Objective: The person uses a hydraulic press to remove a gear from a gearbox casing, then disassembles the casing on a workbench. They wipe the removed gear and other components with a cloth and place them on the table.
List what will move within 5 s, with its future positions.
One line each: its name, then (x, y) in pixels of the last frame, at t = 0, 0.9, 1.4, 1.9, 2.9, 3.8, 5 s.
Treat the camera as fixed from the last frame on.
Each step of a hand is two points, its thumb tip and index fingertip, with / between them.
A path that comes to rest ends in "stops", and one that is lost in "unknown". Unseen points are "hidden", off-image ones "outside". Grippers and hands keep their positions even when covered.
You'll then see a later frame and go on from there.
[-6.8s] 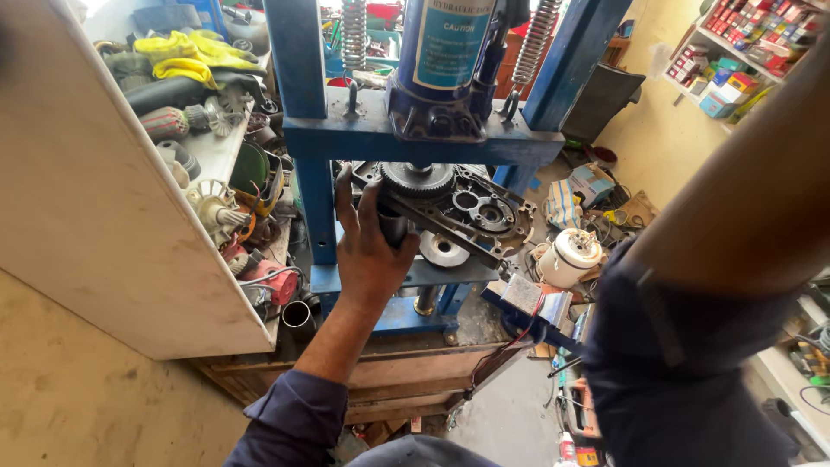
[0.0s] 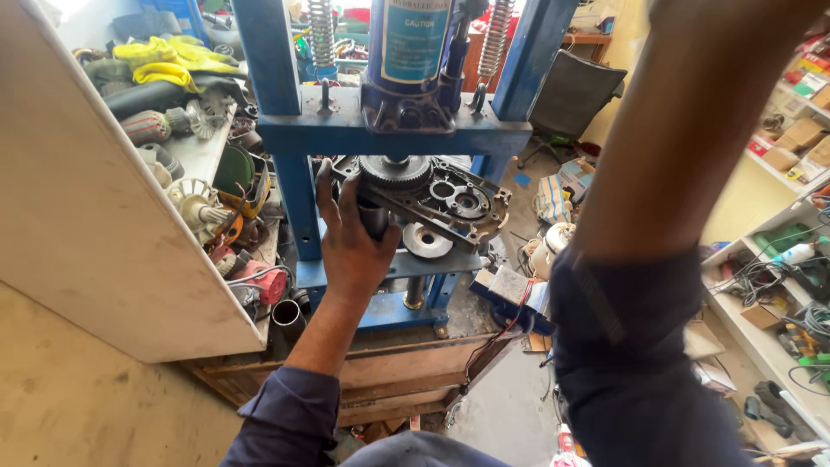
gearbox casing with gear: (425, 201) (411, 192) (406, 191) (404, 189) (406, 188) (410, 193) (435, 181)
blue jack handle rod: hidden hidden (495, 98) outside (524, 44) (522, 90) (772, 141)
black steel pipe sleeve: (373, 222) (360, 212) (362, 211) (357, 211) (363, 212) (360, 214) (387, 199)
left hand: (391, 225)/(351, 176) (379, 220)/(338, 172) (383, 217)/(343, 175) (375, 214)/(335, 175) (379, 209)/(347, 180) (373, 210)/(345, 181) (401, 199)/(370, 171)

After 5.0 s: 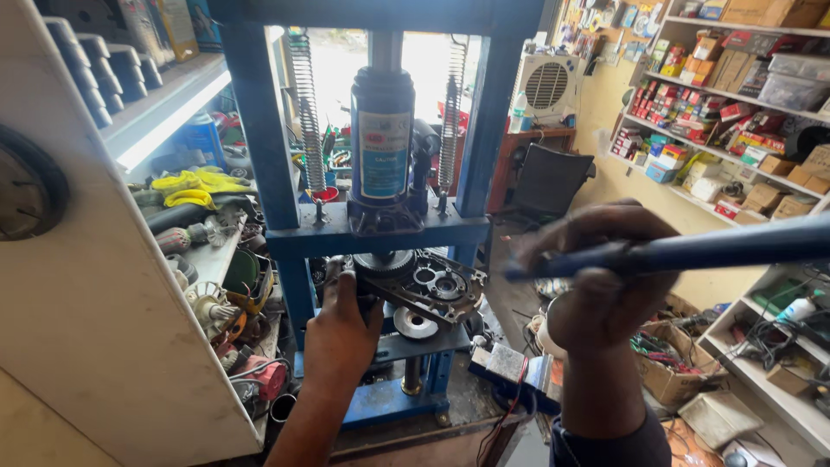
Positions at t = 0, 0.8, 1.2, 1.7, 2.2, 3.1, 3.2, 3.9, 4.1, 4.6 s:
gearbox casing with gear: (412, 283) (439, 292) (445, 301) (414, 303) (417, 298) (421, 291) (419, 291) (411, 292) (411, 289) (410, 283)
blue jack handle rod: (661, 254) (494, 385) (486, 409) (465, 424) stops
black steel pipe sleeve: (367, 304) (392, 314) (398, 323) (385, 326) (379, 316) (376, 316) (373, 316) (366, 319) (366, 316) (367, 309)
jack release valve knob: (385, 224) (385, 224) (385, 224) (385, 224) (387, 228) (381, 224) (380, 222) (376, 210) (385, 207) (386, 209)
left hand: (381, 303)/(350, 279) (406, 315)/(373, 284) (411, 318)/(382, 289) (400, 324)/(369, 294) (392, 315)/(364, 292) (388, 314)/(356, 285) (386, 313)/(356, 289) (379, 317)/(349, 290) (378, 314)/(348, 289) (379, 308)/(350, 281)
right hand: (590, 266)/(598, 216) (491, 402)/(493, 364) (487, 388)/(490, 376) (440, 285)/(439, 265) (406, 249)/(400, 232) (423, 230)/(385, 236) (423, 221)/(386, 234) (416, 215)/(377, 226) (410, 218)/(386, 218) (388, 227)/(410, 216)

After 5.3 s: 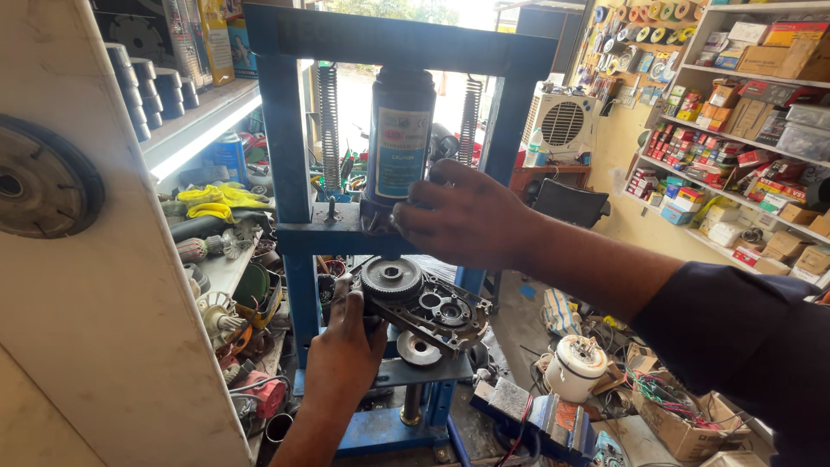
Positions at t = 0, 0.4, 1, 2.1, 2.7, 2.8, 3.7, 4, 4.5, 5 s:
gearbox casing with gear: (418, 300) (418, 299) (410, 298) (403, 313) (406, 307) (407, 307) (407, 308) (408, 313) (403, 317) (393, 317)
black steel pipe sleeve: (372, 326) (373, 324) (366, 324) (361, 333) (361, 331) (362, 331) (360, 330) (362, 336) (357, 343) (344, 345)
jack release valve knob: (394, 222) (393, 224) (382, 221) (379, 231) stops
left hand: (384, 324)/(356, 296) (385, 323)/(355, 293) (377, 325)/(349, 294) (373, 332)/(344, 301) (372, 333)/(344, 306) (373, 332)/(346, 306) (372, 330)/(343, 302) (373, 338)/(343, 310) (369, 342)/(339, 314) (364, 346)/(318, 310)
right hand: (421, 230)/(406, 218) (426, 227)/(393, 227) (425, 204)/(395, 221) (374, 239)/(392, 230) (406, 238)/(380, 223) (408, 233)/(382, 228) (402, 231)/(366, 253) (403, 243)/(374, 257) (492, 351)/(472, 361) (453, 336)/(438, 339)

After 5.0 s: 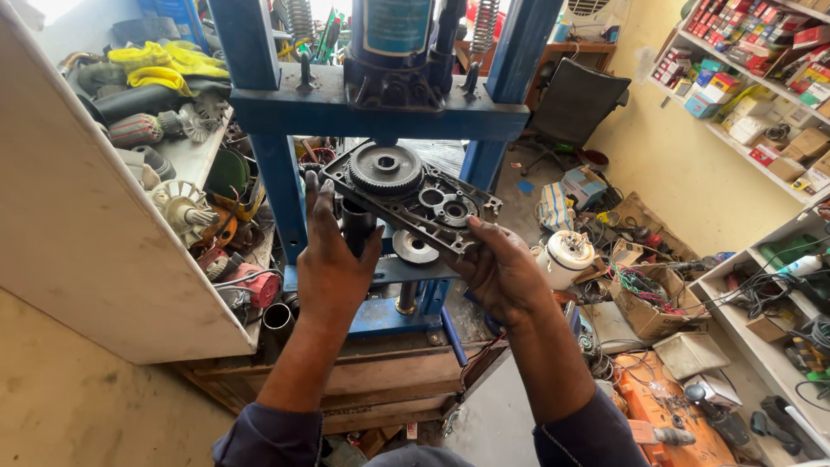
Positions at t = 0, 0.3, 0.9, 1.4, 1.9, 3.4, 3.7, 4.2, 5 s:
gearbox casing with gear: (412, 197) (414, 198) (493, 264) (569, 319) (601, 328) (551, 345) (568, 355) (574, 350) (555, 347)
black steel pipe sleeve: (358, 227) (356, 223) (367, 222) (356, 260) (413, 209) (366, 336) (384, 326) (388, 330) (397, 326)
hollow silver steel shaft: hidden hidden (410, 179) (410, 179) (419, 167) (352, 307) (376, 300) (381, 299) (384, 298)
left hand: (379, 229)/(326, 187) (377, 236)/(309, 190) (391, 243)/(334, 196) (395, 268)/(356, 231) (432, 224)/(425, 196) (385, 348)/(372, 310) (401, 339)/(392, 303) (406, 343)/(396, 308) (424, 334)/(405, 296)
right hand: (479, 219)/(461, 222) (486, 224)/(470, 225) (587, 301)/(556, 283) (629, 371)/(597, 352) (638, 389)/(617, 362) (592, 401)/(580, 372) (607, 416)/(596, 382) (615, 408)/(603, 378) (595, 399)/(581, 368)

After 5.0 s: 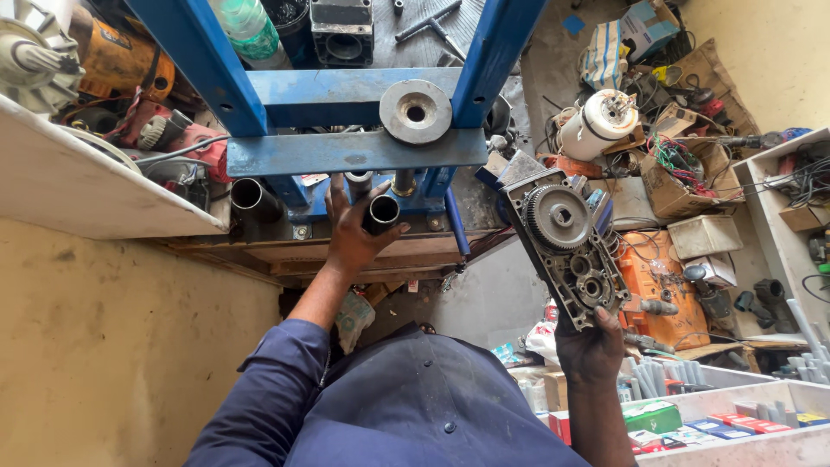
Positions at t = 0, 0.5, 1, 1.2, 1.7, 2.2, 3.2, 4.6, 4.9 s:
gearbox casing with gear: (567, 246) (527, 252) (446, 279) (439, 279) stops
black steel pipe sleeve: (380, 214) (382, 211) (382, 211) (382, 211) (382, 211) (373, 210) (242, 230) (216, 176) (220, 186)
hollow silver steel shaft: (358, 184) (361, 178) (329, 185) (345, 212) (375, 202) (374, 193) (204, 251) (195, 152) (197, 157)
left hand: (413, 223)/(392, 177) (382, 186)/(355, 157) (346, 197)/(325, 170) (352, 234)/(325, 205) (386, 218)/(375, 175) (393, 209)/(377, 170) (249, 244)/(196, 223) (215, 175)/(174, 110) (229, 187)/(181, 138)
right hand: (599, 308)/(591, 271) (559, 305)/(552, 278) (484, 314)/(472, 297) (477, 310)/(465, 292) (476, 308)/(464, 289) (473, 305)/(462, 284) (476, 309)/(466, 290) (480, 315)/(469, 296) (480, 314)/(467, 297)

